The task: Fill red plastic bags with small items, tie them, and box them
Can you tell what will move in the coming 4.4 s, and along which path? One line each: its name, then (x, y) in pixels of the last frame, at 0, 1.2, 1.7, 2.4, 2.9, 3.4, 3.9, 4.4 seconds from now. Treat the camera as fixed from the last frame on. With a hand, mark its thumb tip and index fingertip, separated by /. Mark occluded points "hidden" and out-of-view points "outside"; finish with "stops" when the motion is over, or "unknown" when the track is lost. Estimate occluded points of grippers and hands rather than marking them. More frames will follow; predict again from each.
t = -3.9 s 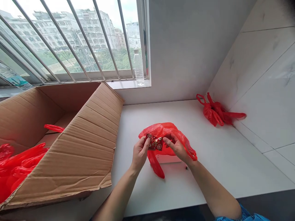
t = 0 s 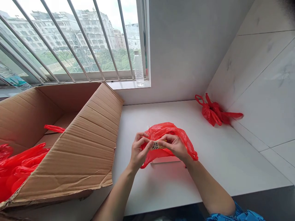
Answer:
right hand: (159, 142)/(159, 144) (162, 143)/(159, 136) (162, 142)/(160, 136) (160, 145)/(160, 138) (160, 142)/(160, 144) (160, 140)/(161, 145) (161, 138)/(162, 146) (160, 139)/(159, 144)

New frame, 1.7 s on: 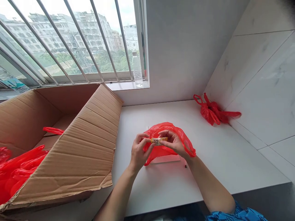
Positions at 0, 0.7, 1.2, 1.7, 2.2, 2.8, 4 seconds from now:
left hand: (153, 143)/(152, 143) (154, 144)/(153, 145) (152, 143)/(153, 141) (151, 142)/(152, 144) (150, 141)/(150, 147) (150, 140)/(150, 146) (136, 133)/(133, 130)
right hand: (161, 142)/(160, 136) (159, 145)/(159, 138) (160, 142)/(159, 144) (160, 140)/(160, 145) (160, 138)/(161, 146) (160, 139)/(159, 144) (168, 138)/(161, 137)

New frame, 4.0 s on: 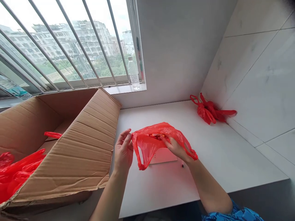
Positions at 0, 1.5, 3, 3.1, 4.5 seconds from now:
red plastic bag: (159, 138) (153, 142) (155, 138) (153, 136) (156, 142)
left hand: (131, 135)/(129, 132) (151, 121)/(152, 129) (147, 126)/(149, 124) (142, 126)/(142, 123) (156, 139)/(156, 132)
right hand: (162, 138)/(156, 138) (145, 135)/(146, 115) (159, 129)/(171, 133) (166, 130)/(178, 136) (158, 143)/(157, 132)

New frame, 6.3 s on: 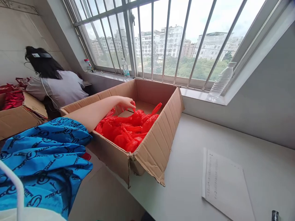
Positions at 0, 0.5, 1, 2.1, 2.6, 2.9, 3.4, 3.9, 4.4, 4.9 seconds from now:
red plastic bag: outside outside outside (222, 182) (225, 165) (238, 184) (240, 179) (240, 189) (233, 182) (253, 189)

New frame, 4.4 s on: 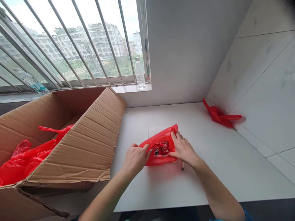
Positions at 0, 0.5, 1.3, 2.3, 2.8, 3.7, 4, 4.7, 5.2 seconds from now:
red packet with white edges: (165, 147) (165, 147) (166, 149) (160, 141) (161, 139) hidden hidden hidden hidden
left hand: (152, 151)/(149, 152) (152, 152)/(152, 150) (165, 154)/(164, 149) (153, 137)/(154, 144) (156, 140)/(153, 149) (151, 157)/(155, 144) (150, 149)/(152, 146) (147, 147)/(153, 144) (145, 147)/(153, 136)
right hand: (168, 151)/(168, 132) (177, 136)/(177, 129) (171, 145)/(168, 147) (165, 135)/(161, 145) (167, 134)/(161, 144) (168, 140)/(167, 142) (168, 138)/(166, 140) (174, 139)/(169, 137) (166, 143)/(166, 140)

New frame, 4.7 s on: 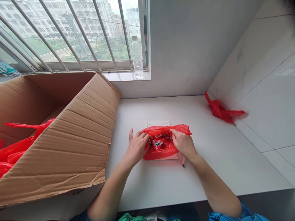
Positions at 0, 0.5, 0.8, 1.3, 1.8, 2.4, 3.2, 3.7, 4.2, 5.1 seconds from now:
left hand: (145, 143)/(152, 141) (144, 144)/(152, 132) (142, 143)/(152, 135) (151, 139)/(153, 135) (153, 138)/(150, 144) (151, 136)/(148, 143) (148, 133)/(149, 138) (154, 140)/(153, 143) (153, 140)/(153, 140) (157, 142)/(153, 143)
right hand: (175, 135)/(169, 133) (166, 139)/(166, 136) (166, 138)/(164, 135) (160, 145)/(160, 140) (158, 145)/(157, 136) (163, 138)/(163, 141) (171, 134)/(166, 134) (166, 139)/(159, 136) (163, 137)/(160, 134) (161, 140)/(156, 135)

